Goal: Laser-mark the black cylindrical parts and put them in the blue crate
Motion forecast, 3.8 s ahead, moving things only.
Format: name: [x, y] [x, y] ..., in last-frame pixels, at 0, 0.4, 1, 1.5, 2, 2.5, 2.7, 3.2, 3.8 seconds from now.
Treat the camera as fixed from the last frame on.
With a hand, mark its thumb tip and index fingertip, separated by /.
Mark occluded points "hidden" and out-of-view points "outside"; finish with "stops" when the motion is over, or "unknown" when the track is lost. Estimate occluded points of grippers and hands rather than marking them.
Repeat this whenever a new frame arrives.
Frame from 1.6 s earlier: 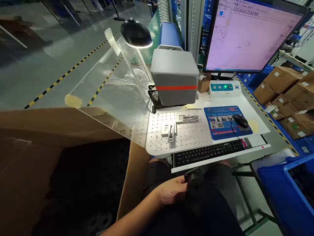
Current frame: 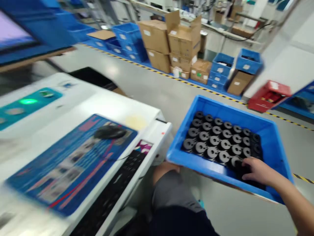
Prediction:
right hand: [246, 178]/[244, 169] [189, 233]/[175, 216] outside outside outside outside outside outside outside

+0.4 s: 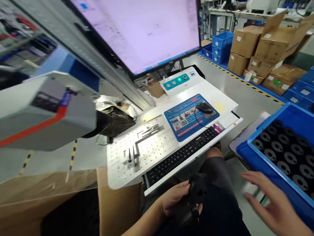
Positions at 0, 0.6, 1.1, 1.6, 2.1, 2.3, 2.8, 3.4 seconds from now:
black cylindrical part: [199, 187] [134, 189] [135, 151] [135, 151] [137, 150] [137, 149] [134, 149] [134, 149]
black cylindrical part: [185, 212] outside outside outside outside outside outside outside
left hand: [191, 184]/[199, 193] outside/[120, 225] outside outside/[93, 235] outside/[94, 235] outside/[95, 234] outside/[98, 229] outside/[97, 229]
right hand: [253, 201]/[246, 179] [140, 194]/[136, 180] [136, 155]/[139, 144] [135, 155]/[141, 141] [139, 154]/[146, 144] [137, 155]/[145, 142] [165, 175]/[163, 168] [164, 178]/[161, 171]

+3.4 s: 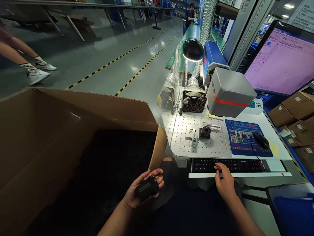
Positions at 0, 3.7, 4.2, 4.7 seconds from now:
black cylindrical part: [147, 189] hidden [194, 202] [208, 174]
left hand: [152, 171]/[162, 172] [182, 164]/[180, 162] [195, 185]/[198, 192] [156, 190]/[158, 191]

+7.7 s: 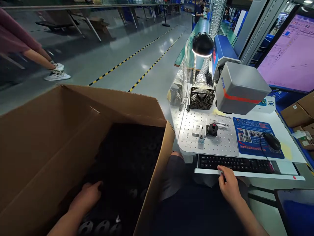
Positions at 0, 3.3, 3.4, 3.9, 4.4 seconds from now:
black cylindrical part: [212, 129] outside outside outside hidden
right hand: [222, 175]/[217, 168] outside outside outside unknown

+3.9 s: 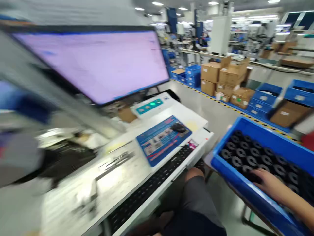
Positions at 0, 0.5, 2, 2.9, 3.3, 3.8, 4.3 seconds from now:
black cylindrical part: hidden outside [90, 201] [89, 197] [93, 194] [93, 195] [90, 195]
left hand: [178, 201]/[177, 206] outside outside outside outside outside outside

